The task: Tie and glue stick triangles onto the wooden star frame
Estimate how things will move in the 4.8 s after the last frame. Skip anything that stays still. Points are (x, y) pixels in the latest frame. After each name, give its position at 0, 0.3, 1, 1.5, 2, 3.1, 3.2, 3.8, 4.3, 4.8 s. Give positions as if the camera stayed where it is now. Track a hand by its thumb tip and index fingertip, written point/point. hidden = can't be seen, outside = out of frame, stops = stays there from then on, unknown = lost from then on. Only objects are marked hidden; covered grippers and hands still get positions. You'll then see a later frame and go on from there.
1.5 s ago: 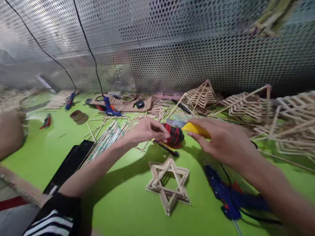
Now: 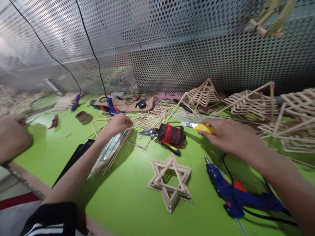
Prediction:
yellow utility knife: (201, 128) (199, 131) (196, 135) (205, 139) stops
six-pointed wooden star frame: (170, 182) (170, 182) (170, 182) (158, 173) (135, 149) (137, 144) stops
blue hot glue gun: (230, 191) (230, 191) (230, 191) (230, 191) (230, 191) (246, 185) stops
short red thread strands: hidden hidden hidden hidden hidden (174, 170) (173, 170) (171, 172) (186, 169) (180, 170)
left hand: (134, 123)/(132, 124) (132, 134)/(130, 131) (132, 131)/(131, 127) (128, 131)/(125, 128) (127, 145)/(124, 145) (168, 177)/(173, 163) (164, 171)/(169, 164) (152, 168)/(157, 171) (140, 166)/(153, 165) (175, 188)/(182, 166)
right hand: (202, 132)/(204, 128) (199, 134)/(202, 130) (193, 139)/(192, 132) (170, 183)/(167, 164) (139, 152)/(140, 141) unknown

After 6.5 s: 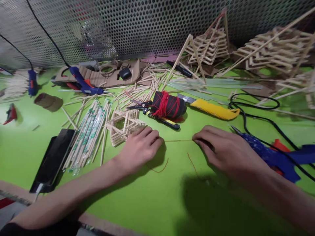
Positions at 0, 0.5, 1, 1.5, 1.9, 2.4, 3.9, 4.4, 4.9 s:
short red thread strands: (178, 140) (184, 142) (199, 149) (186, 145) (170, 143) (170, 141) (172, 141) stops
left hand: (154, 140)/(159, 140) (154, 143)/(162, 142) (185, 150)/(188, 150) (159, 137)/(167, 138) (150, 142)/(154, 140) (152, 142)/(154, 139) (153, 155)/(159, 142) stops
right hand: (198, 139)/(193, 141) (224, 162)/(209, 158) unknown

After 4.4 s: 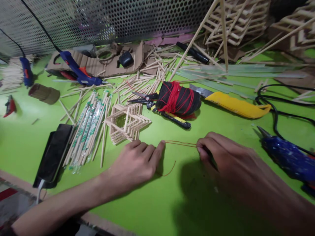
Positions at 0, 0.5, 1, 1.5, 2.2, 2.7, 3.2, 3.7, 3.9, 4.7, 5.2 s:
short red thread strands: (181, 143) (182, 143) (177, 137) (177, 139) (184, 138) (183, 138) (180, 139) (180, 137) (180, 137) (185, 139) (193, 138)
left hand: (154, 156)/(164, 142) (156, 157)/(164, 142) (161, 159)/(164, 142) (152, 153)/(164, 141) (158, 149)/(164, 142) (157, 149)/(163, 142) (153, 148)/(160, 140) (103, 153)/(114, 148) (116, 165)/(122, 160) (167, 161)/(172, 160) (180, 155)/(191, 153)
right hand: (201, 148)/(201, 153) (205, 148)/(201, 140) (198, 167)/(179, 145) (192, 171)/(180, 147) (214, 171)/(205, 145) (207, 166)/(200, 142) (200, 163)/(196, 140) (199, 162)/(196, 140) (199, 159)/(196, 139) (201, 158)/(196, 138) (202, 154)/(197, 137)

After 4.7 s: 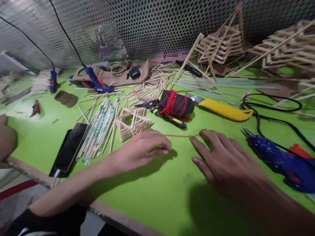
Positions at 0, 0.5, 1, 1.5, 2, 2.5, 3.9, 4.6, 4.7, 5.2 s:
short red thread strands: (181, 136) (187, 135) (189, 136) (185, 135) (181, 136) (178, 137) stops
left hand: (166, 152)/(170, 152) (176, 147)/(185, 145) (182, 144)/(191, 126) (178, 139)/(189, 124) (163, 139)/(164, 139) (162, 151)/(164, 142) (164, 148)/(167, 137) stops
right hand: (196, 153)/(191, 137) (196, 149)/(192, 136) (192, 140)/(186, 124) (191, 135)/(190, 139) (194, 139)/(193, 142) (194, 141)/(193, 145) (196, 135)/(190, 132) (195, 133)/(193, 134) (196, 133)/(192, 133) (196, 132)/(193, 138)

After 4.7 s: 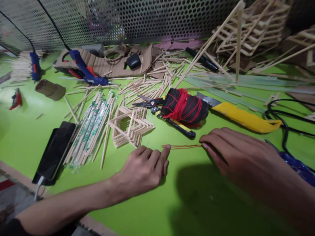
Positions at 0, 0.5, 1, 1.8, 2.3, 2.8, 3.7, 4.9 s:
short red thread strands: (184, 146) (182, 146) (184, 145) (187, 145) (188, 145) (187, 146) (176, 136) (185, 173)
left hand: (165, 158)/(170, 146) (165, 159)/(170, 145) (165, 159)/(170, 146) (165, 160)/(169, 146) (165, 160)/(170, 146) (165, 159)/(170, 146) (165, 160)/(169, 146) (164, 174)/(192, 171)
right hand: (207, 144)/(201, 143) (207, 144)/(202, 150) (207, 145)/(203, 144) (228, 144)/(216, 147) (232, 144)/(218, 149) (214, 144)/(210, 144) (231, 152)/(221, 146) (191, 186)/(180, 186)

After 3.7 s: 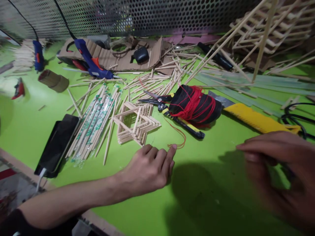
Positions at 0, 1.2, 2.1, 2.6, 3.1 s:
short red thread strands: (183, 136) (198, 177) (205, 164) (199, 161) (195, 156)
left hand: (170, 160)/(175, 146) (173, 176)/(208, 175) (175, 162)/(180, 159) (164, 162)/(174, 152) (157, 149)/(165, 143)
right hand: (245, 157)/(235, 150) (207, 192)/(192, 190) (248, 177)/(237, 175) (250, 181)/(241, 168) (237, 181)/(226, 165)

